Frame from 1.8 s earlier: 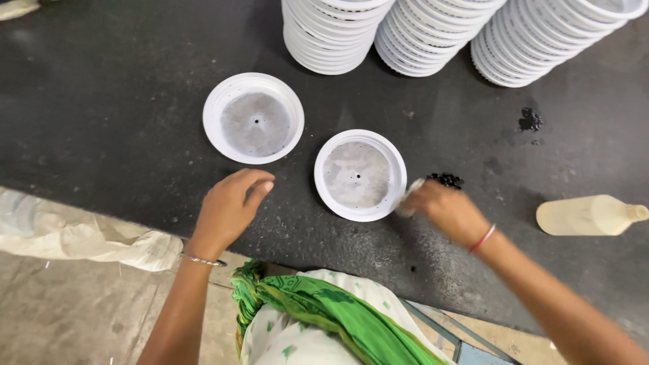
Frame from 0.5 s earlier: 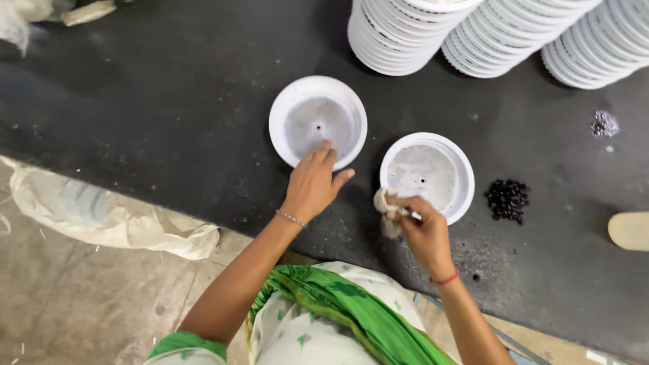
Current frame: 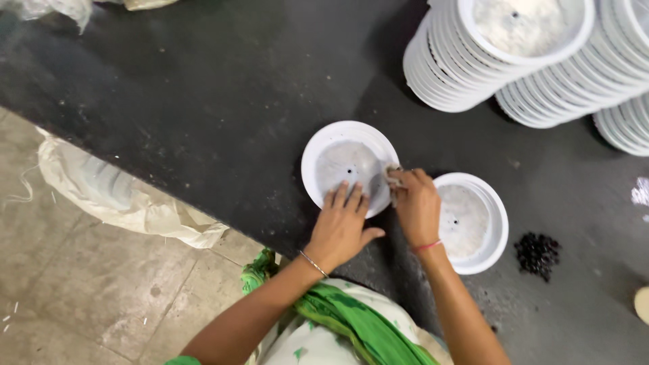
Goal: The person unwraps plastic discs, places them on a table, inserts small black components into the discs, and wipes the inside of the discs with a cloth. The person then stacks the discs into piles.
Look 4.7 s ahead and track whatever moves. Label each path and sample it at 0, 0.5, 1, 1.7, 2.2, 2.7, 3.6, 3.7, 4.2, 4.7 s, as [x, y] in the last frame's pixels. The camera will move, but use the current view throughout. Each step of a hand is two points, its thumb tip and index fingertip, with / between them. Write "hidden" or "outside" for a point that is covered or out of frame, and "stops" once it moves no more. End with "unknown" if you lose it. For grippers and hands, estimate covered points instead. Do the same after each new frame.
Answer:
white plastic disc: [461, 223] [461, 223] [461, 223] [461, 223] [461, 223] [461, 223] [476, 238] [482, 248] [425, 238] [432, 241]
crumpled off-white cloth: [392, 178] [301, 168] [307, 185] [403, 179] [373, 205] [425, 273] [614, 304] stops
small black component: hidden hidden hidden hidden hidden hidden hidden hidden [469, 255] [449, 249]
left hand: [381, 234]/[364, 195] [381, 233]/[369, 206] [288, 174]/[290, 175] [351, 157]/[331, 174] [346, 160]/[333, 169] [373, 207]/[378, 190] [463, 279]/[472, 269] [464, 276]/[466, 258] [402, 225]/[398, 211] [409, 237]/[402, 214]
right hand: [397, 187]/[390, 175] [318, 170]/[301, 164] [314, 190]/[302, 190] [401, 191]/[394, 195] [376, 217]/[372, 206] [443, 281]/[443, 268] [539, 282]/[545, 278] [541, 281]/[546, 278] [474, 263]/[476, 253] [453, 257]/[452, 247]

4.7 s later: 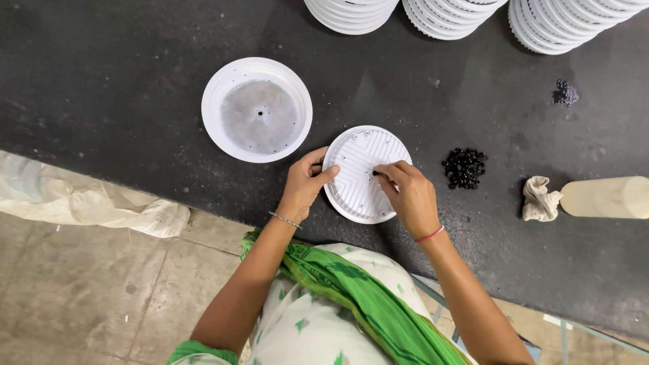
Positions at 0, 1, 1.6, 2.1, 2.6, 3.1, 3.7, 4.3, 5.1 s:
white plastic disc: [367, 173] [372, 171] [375, 169] [422, 34] outside outside outside outside outside
crumpled off-white cloth: [540, 199] [540, 199] [540, 199] [540, 199] [540, 199] [540, 199] [540, 199] [529, 196] outside
left hand: [339, 170]/[333, 151] [347, 176]/[340, 143] [352, 174]/[350, 143] [376, 86]/[394, 66] outside outside outside outside outside
right hand: [380, 180]/[378, 170] [388, 177]/[406, 111] [384, 179]/[399, 112] [436, 180]/[453, 154] [396, 203]/[414, 178] [396, 204]/[412, 180] [448, 192]/[458, 180] [532, 204]/[543, 195] outside

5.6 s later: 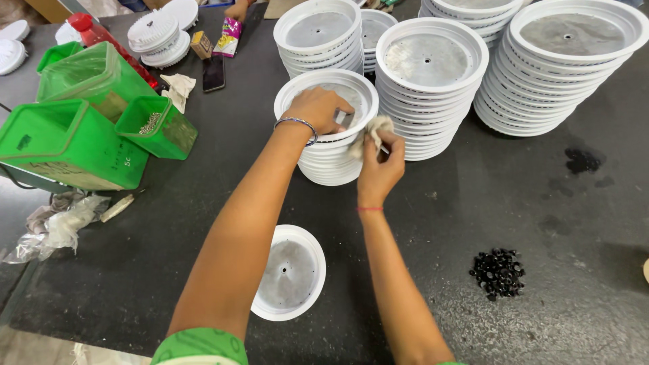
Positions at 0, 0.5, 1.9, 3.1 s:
crumpled off-white cloth: [372, 137] [354, 147] [366, 137] [398, 140]
right hand: [361, 142]/[368, 139] [355, 149]/[362, 144] [354, 148]/[364, 146] [396, 137]/[408, 137]

